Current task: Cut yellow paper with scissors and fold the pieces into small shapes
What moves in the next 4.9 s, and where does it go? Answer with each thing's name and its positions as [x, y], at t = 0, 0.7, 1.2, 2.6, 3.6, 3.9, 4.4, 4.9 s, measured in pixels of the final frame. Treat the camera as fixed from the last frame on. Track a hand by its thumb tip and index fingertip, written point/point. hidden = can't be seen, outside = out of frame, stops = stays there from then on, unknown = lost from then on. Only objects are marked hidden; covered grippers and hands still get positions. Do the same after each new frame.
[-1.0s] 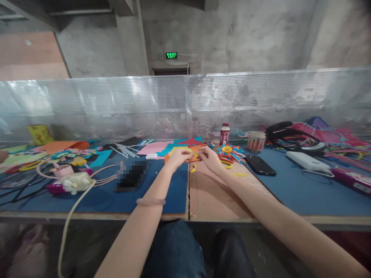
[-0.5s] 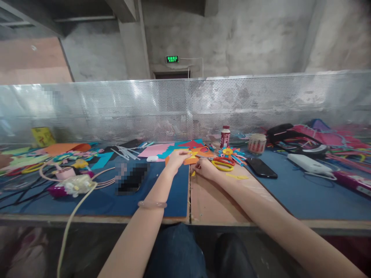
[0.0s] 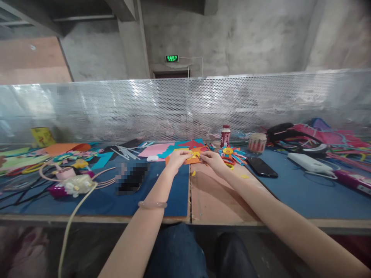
right hand: [200, 156]/[199, 157] [200, 156]/[199, 155] [202, 159]/[197, 159] [198, 159]/[197, 156] [199, 156]/[199, 154] [200, 155]/[201, 150] [200, 155]/[202, 149] [201, 153]/[203, 145]

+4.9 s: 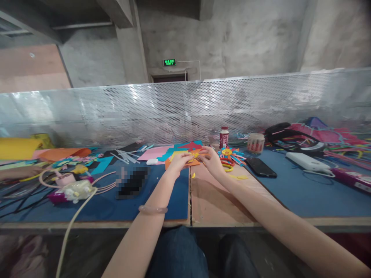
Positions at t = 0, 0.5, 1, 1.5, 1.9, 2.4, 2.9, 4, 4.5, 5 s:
small folded yellow paper shape: [195, 155] [195, 162] [188, 170] stops
yellow paper sheet: hidden [185, 156] [185, 156] [187, 158] [186, 158] [197, 154] [205, 150] stops
left hand: [196, 156]/[195, 154] [193, 160]/[192, 164] unknown
right hand: [200, 155]/[202, 147] [200, 162]/[197, 153] [204, 158]/[203, 154] [203, 161]/[199, 158] [204, 161]/[201, 159] [205, 153]/[204, 148] [209, 151]/[208, 150] stops

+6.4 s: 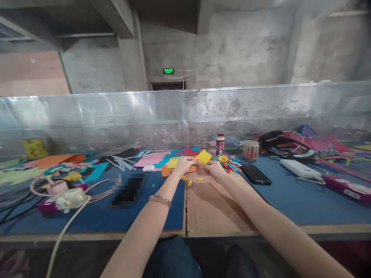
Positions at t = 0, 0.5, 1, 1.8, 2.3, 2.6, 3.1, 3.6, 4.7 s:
scissors with yellow and red handles: [211, 172] [211, 172] [211, 172] [215, 170] [212, 158] [210, 156] [210, 158] [202, 155] [209, 157]
yellow paper sheet: [203, 158] [203, 160] [202, 164] [192, 154] [187, 152] [185, 152] [183, 151] [192, 151] [201, 163]
left hand: [200, 161]/[199, 163] [200, 162]/[198, 166] [201, 169]/[200, 168] [194, 154]/[195, 157] [188, 152]/[189, 154] [186, 151]/[187, 154] [184, 152]/[186, 154] [194, 151]/[191, 156] [201, 162]/[199, 164]
right hand: [199, 162]/[197, 163] [205, 160]/[206, 163] [205, 160]/[204, 163] [213, 170]/[218, 167] [215, 165]/[216, 163] [210, 166]/[215, 164] [208, 158]/[212, 163] [204, 164]/[206, 163] [210, 156]/[213, 161]

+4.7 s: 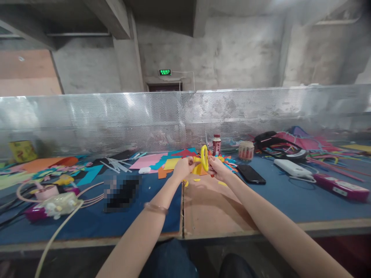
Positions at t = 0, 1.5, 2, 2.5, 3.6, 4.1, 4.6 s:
scissors with yellow and red handles: [205, 158] hidden hidden [214, 153] [199, 163] stops
yellow paper sheet: [198, 164] [187, 156] [215, 162] [205, 149] [179, 141] [183, 142] [184, 143]
left hand: [197, 163]/[195, 165] [191, 148]/[196, 144] [213, 157]/[212, 152] [201, 149]/[194, 147] [175, 142]/[171, 146] [179, 143]/[174, 147] [181, 143]/[176, 147]

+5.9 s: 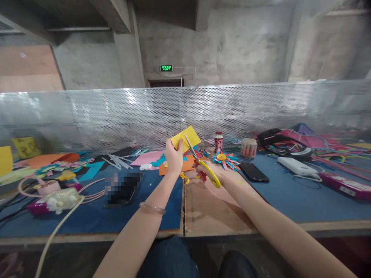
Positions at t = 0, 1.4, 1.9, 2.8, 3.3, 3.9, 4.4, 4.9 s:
scissors with yellow and red handles: [199, 161] [199, 160] [200, 160] [199, 160] [197, 161] [200, 161] [201, 165] [214, 167]
yellow paper sheet: [185, 140] [185, 140] [185, 139] [184, 139] [183, 141] [181, 143] [179, 144] [187, 156]
cut yellow paper square: hidden hidden hidden hidden hidden hidden [189, 154] [189, 173]
left hand: [182, 140]/[177, 144] [182, 140]/[177, 143] [181, 140]/[178, 143] [180, 140]/[180, 144] [180, 140]/[180, 145] [181, 141]/[182, 144] [181, 141]/[181, 144] [188, 151]/[190, 152]
right hand: [194, 171]/[197, 170] [198, 168]/[200, 171] [198, 167]/[201, 171] [196, 165]/[200, 169] [197, 168]/[203, 175] [201, 166]/[205, 175] [200, 167]/[202, 169] [215, 167]/[219, 169]

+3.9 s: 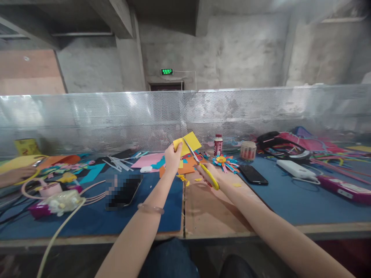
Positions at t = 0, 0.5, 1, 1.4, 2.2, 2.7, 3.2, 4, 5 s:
scissors with yellow and red handles: [200, 163] [201, 167] [214, 169] [213, 169] [227, 174] stops
yellow paper sheet: [181, 145] [180, 147] [187, 159] [193, 163] [196, 162] [195, 161] [197, 160] [199, 158] [202, 162]
cut yellow paper square: hidden [189, 156] [190, 176] stops
left hand: [182, 144]/[182, 146] [181, 144]/[181, 146] [188, 154]/[190, 154] [196, 158]/[199, 157] [194, 155]/[197, 159] [196, 157]/[200, 156] [200, 162]/[203, 158] [201, 161]/[199, 162] [204, 165]/[204, 165]
right hand: [201, 168]/[205, 177] [200, 169]/[202, 171] [215, 170]/[219, 172] [214, 166]/[218, 166] [201, 164]/[195, 160] [200, 168]/[194, 159] [201, 163]/[200, 165] [201, 161]/[200, 162] [203, 158]/[201, 161]

